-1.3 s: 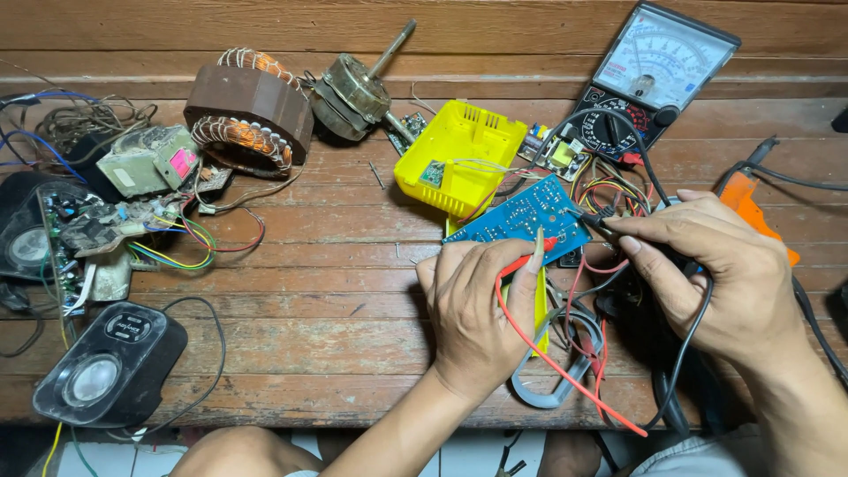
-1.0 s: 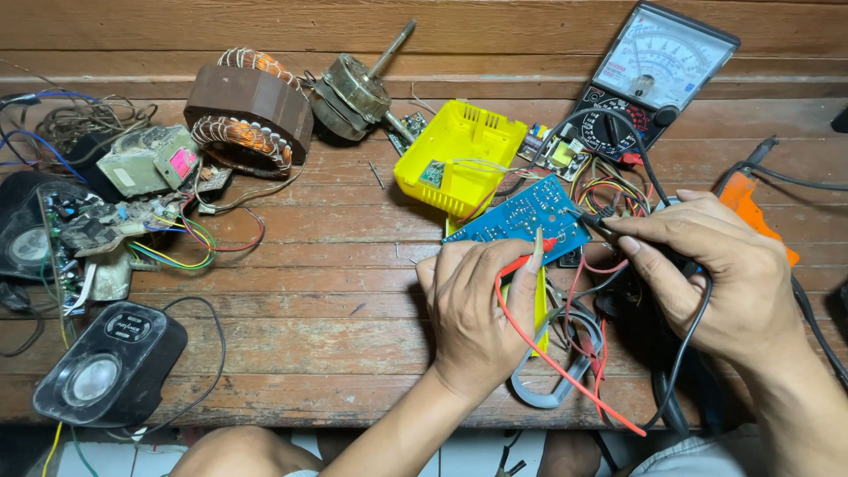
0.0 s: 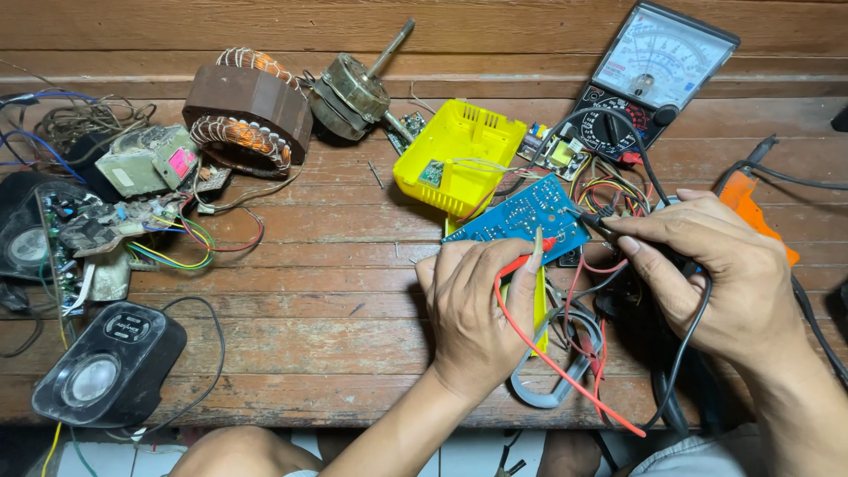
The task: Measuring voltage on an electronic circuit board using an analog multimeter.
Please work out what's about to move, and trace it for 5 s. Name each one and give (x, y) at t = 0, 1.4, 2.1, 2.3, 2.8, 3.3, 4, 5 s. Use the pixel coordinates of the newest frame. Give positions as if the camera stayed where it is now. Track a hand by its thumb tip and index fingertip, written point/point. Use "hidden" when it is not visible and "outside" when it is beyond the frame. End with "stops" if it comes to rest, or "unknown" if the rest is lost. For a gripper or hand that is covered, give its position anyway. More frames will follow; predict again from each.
red multimeter test probe: (529, 257) (529, 256) (502, 262) (502, 264) (505, 271) (512, 271) stops
left hand: (531, 258)/(531, 254) (533, 257)/(535, 254) (507, 257)/(502, 252) (507, 262)/(504, 256) (505, 272)/(507, 262) (511, 277)/(513, 266) stops

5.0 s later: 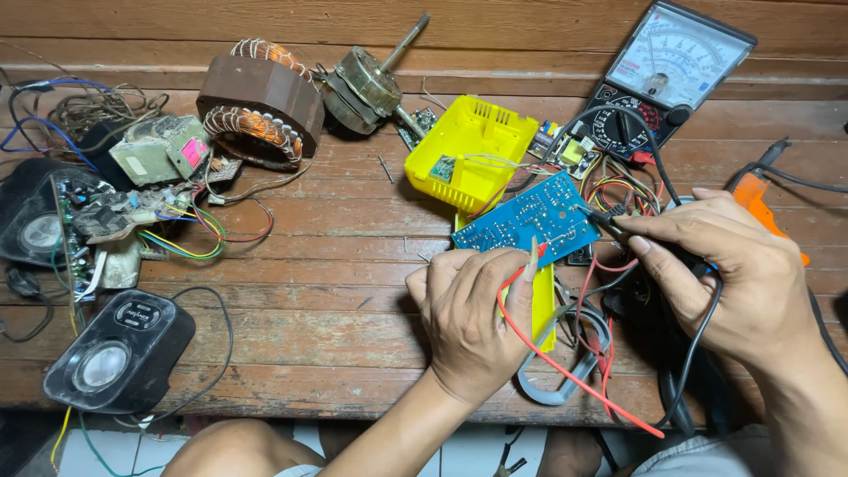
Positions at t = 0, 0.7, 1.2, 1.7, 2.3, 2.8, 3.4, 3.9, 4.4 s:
red multimeter test probe: (523, 268) (525, 267) (525, 267) (533, 265) (543, 263) stops
left hand: (524, 272)/(525, 261) (523, 273)/(525, 261) (524, 273)/(526, 262) (532, 268)/(534, 258) (544, 264)/(548, 253) stops

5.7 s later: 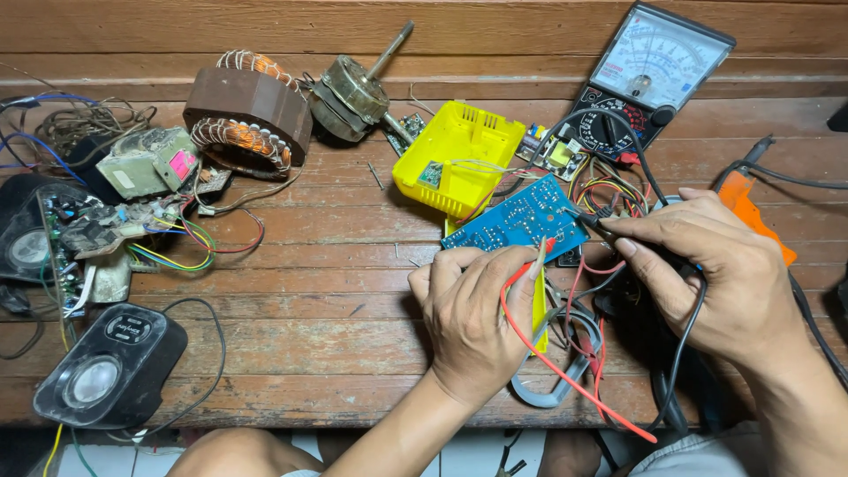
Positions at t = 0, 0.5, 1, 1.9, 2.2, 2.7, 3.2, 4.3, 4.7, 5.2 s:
red multimeter test probe: (531, 264) (538, 249) (541, 238) (536, 236) (537, 236) (537, 236) (536, 236) (537, 251) (522, 266) (526, 261)
black multimeter test probe: (615, 238) (633, 241) (630, 247) (624, 252) (619, 253) (617, 253) (617, 252) (625, 242) stops
left hand: (528, 272)/(531, 255) (535, 256)/(538, 239) (539, 244)/(547, 227) (532, 243)/(541, 227) (534, 244)/(540, 230) (532, 242)/(539, 227) (531, 243)/(539, 227) (533, 257)/(541, 241) (510, 278)/(517, 265) (510, 276)/(522, 269)
right hand: (625, 245)/(609, 228) (642, 244)/(632, 229) (636, 253)/(623, 237) (625, 261)/(612, 249) (623, 266)/(607, 251) (620, 266)/(604, 247) (619, 264)/(604, 245) (632, 250)/(618, 235) (633, 243)/(621, 223) (626, 240)/(622, 227)

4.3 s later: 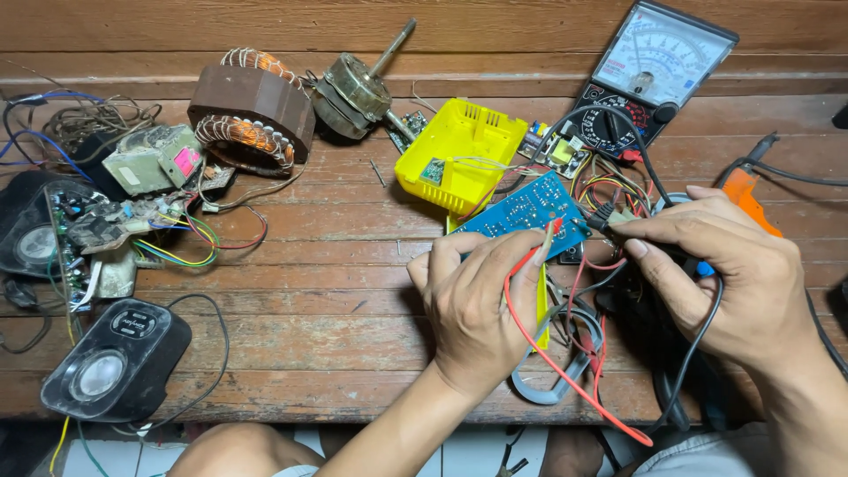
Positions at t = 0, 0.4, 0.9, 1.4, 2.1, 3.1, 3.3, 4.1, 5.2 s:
red multimeter test probe: (538, 246) (523, 261) (527, 256) (531, 245) (532, 244) (557, 238) stops
black multimeter test probe: (627, 238) (627, 236) (624, 233) (620, 227) stops
left hand: (534, 253)/(542, 237) (511, 274)/(518, 261) (511, 272)/(523, 265) (518, 271)/(526, 260) (519, 268)/(530, 258) (545, 270)/(559, 250) (546, 269)/(557, 250) (545, 268)/(563, 250) (550, 274)/(563, 250)
right hand: (634, 246)/(620, 231) (635, 240)/(622, 219) (628, 236)/(624, 224) (628, 228)/(624, 220) (622, 228)/(614, 220) (624, 233)/(615, 224) stops

